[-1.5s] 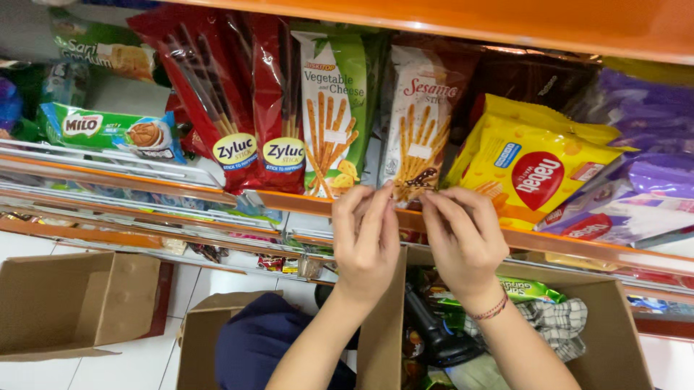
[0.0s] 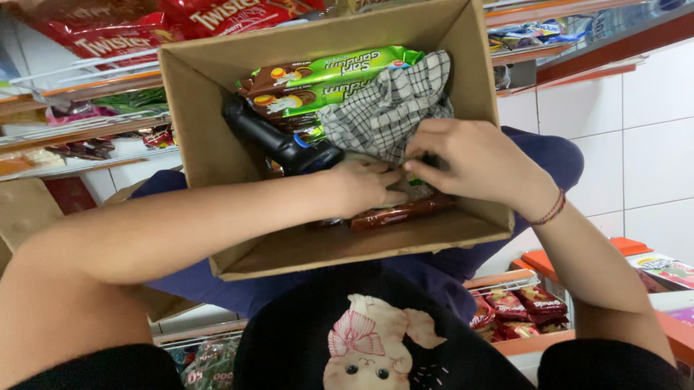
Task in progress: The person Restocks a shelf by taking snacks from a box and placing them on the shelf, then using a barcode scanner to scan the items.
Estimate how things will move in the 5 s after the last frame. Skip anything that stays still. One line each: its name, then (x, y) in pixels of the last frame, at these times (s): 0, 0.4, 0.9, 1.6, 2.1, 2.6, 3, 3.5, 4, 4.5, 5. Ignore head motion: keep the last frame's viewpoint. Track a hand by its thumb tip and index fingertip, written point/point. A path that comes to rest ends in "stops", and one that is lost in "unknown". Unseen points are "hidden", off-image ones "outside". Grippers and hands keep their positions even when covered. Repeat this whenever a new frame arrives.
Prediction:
brown and white Sesame sticks pack: (399, 213) (386, 212) (380, 206) (404, 158) (339, 76) (426, 105) (492, 98) (471, 67) (601, 35) (379, 147) outside
olive green cloth: (396, 184) (374, 190) (359, 181) (339, 92) (282, 59) (283, 82) (404, 71) (398, 33) (350, 161) (304, 74) (400, 100)
left hand: (368, 204)/(406, 198) (355, 189)/(374, 187) (351, 161)/(367, 147) (309, 65)/(340, 49) (325, 120)/(317, 34) (303, 120)/(261, 54) (452, 203)/(498, 130) (443, 148)/(465, 49) (349, 205)/(395, 188) (377, 174)/outside (426, 177)/(497, 146)
right hand: (413, 169)/(417, 159) (412, 220)/(407, 192) (400, 210)/(370, 169) (436, 156)/(421, 142) (350, 143)/(319, 91) (445, 104)/(414, 22) (439, 145)/(409, 99) (425, 122)/(420, 55) outside (399, 138)/(365, 50) (433, 155)/(397, 94)

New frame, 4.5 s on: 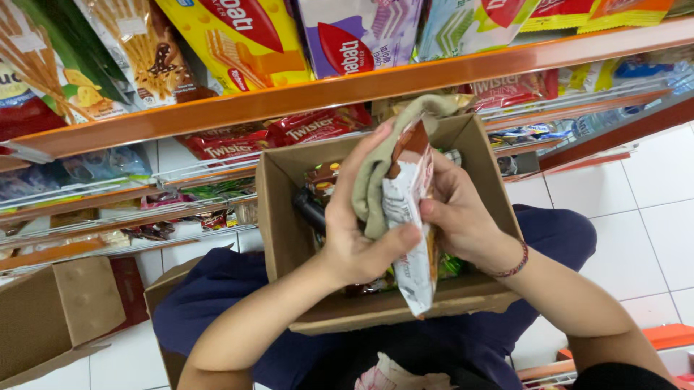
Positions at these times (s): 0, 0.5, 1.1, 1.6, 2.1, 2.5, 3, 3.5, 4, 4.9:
brown and white Sesame sticks pack: (412, 211) (431, 107) (549, 135) (547, 164) (551, 172) (545, 176) (511, 179) (507, 156) (504, 132) (465, 163)
olive green cloth: (380, 173) (427, 182) (420, 235) (416, 267) stops
black and white checkered cloth: (450, 159) (450, 159) (450, 159) (450, 159) (436, 187) (441, 186) (527, 141) (477, 155) (448, 228) (427, 220)
left hand: (415, 225)/(383, 133) (446, 230)/(487, 206) (402, 263)/(448, 250) (433, 264)/(432, 245) (421, 220)/(442, 205) (418, 211)/(433, 209) (469, 220)/(479, 124) (475, 199)/(467, 128) (418, 251)/(458, 239) (433, 246)/(451, 213)
right hand: (425, 205)/(397, 151) (450, 218)/(419, 176) (624, 130)/(532, 107) (592, 163)/(534, 147) (588, 168)/(532, 153) (581, 172)/(523, 156) (528, 176)/(484, 147) (455, 175)/(436, 139) (551, 136)/(476, 123) (421, 258)/(399, 196)

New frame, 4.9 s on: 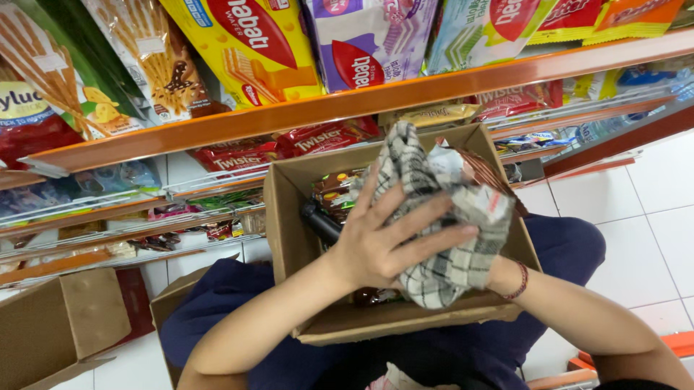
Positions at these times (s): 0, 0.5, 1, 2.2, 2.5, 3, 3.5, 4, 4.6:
brown and white Sesame sticks pack: (472, 171) (493, 151) (529, 157) (446, 219) (464, 193) (523, 158) (523, 157) (537, 156) (499, 175)
black and white checkered cloth: (442, 222) (453, 206) (449, 235) (406, 214) stops
black barcode scanner: (322, 222) (322, 222) (322, 222) (343, 256) (371, 257) (444, 260) (460, 263) (442, 245) (386, 232)
left hand: (442, 252)/(461, 219) (464, 248)/(474, 194) (448, 261)/(485, 260) (324, 266)/(368, 227) (368, 293)/(370, 207) (434, 320)/(435, 267) (447, 323)/(450, 276) (418, 301)/(416, 242) (369, 246)/(363, 226)
right hand: (429, 264)/(406, 204) (464, 202)/(430, 184) (572, 175)/(497, 154) (455, 235)/(437, 204) (468, 222)/(458, 173) (501, 200)/(522, 144) (504, 194)/(527, 141) (505, 189)/(550, 146) (481, 215)/(517, 162)

